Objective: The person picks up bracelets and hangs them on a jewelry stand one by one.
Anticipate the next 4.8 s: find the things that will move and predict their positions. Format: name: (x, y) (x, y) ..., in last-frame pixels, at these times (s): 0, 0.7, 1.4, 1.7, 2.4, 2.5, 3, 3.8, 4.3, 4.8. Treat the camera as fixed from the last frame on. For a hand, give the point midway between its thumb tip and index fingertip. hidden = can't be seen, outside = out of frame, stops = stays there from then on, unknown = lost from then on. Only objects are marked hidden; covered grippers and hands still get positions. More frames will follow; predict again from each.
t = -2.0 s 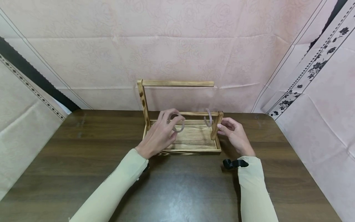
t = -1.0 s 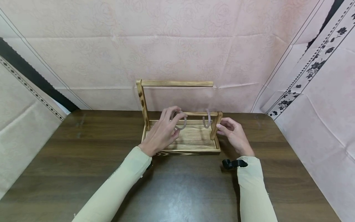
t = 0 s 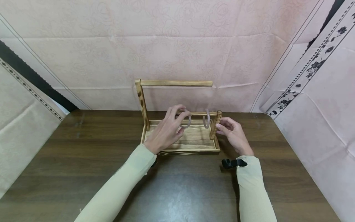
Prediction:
translucent pale pink bangle: (184, 120) (187, 119) (189, 119) (190, 119) (192, 118) stops
left hand: (185, 121) (187, 121) (189, 120) (190, 120) (192, 120) (192, 120) (193, 120) (185, 122) (165, 115) (142, 108)

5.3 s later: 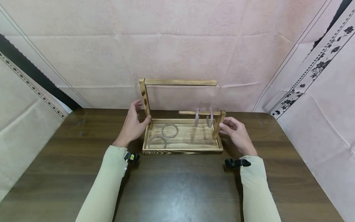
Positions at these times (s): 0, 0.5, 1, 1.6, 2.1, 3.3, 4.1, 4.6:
left hand: (144, 108) (148, 113) stops
right hand: (219, 122) (219, 123) (219, 122) (220, 121) (223, 130) (209, 147) (191, 148) (184, 147)

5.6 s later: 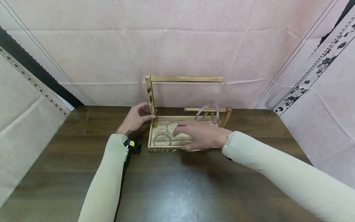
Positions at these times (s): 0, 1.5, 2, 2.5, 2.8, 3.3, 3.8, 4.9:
right hand: (176, 143) (168, 140) stops

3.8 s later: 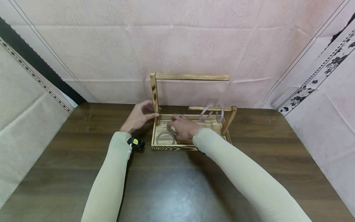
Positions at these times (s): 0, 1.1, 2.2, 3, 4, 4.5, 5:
translucent pale pink bangle: (175, 129) (175, 129) (175, 129) (175, 130) (176, 132) (179, 134) (182, 134)

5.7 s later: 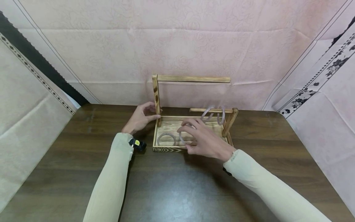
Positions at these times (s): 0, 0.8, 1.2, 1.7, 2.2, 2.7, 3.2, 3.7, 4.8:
translucent pale pink bangle: (187, 136) (192, 136) (194, 134) (197, 131) (199, 127) (200, 123) (204, 119) (208, 114) (215, 107)
right hand: (182, 138) (186, 139) (188, 138) (191, 135) (193, 130) (195, 126) (197, 122) (202, 116) (209, 108)

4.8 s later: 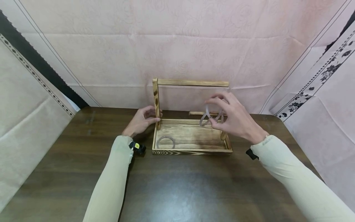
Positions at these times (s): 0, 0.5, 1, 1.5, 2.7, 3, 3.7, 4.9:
translucent pale pink bangle: (214, 110) (218, 108) (221, 104) (223, 101) (228, 97) (227, 94) (225, 92) (221, 87)
right hand: (208, 111) (211, 108) (214, 104) (217, 101) (223, 95) (223, 94) (220, 92) (215, 87)

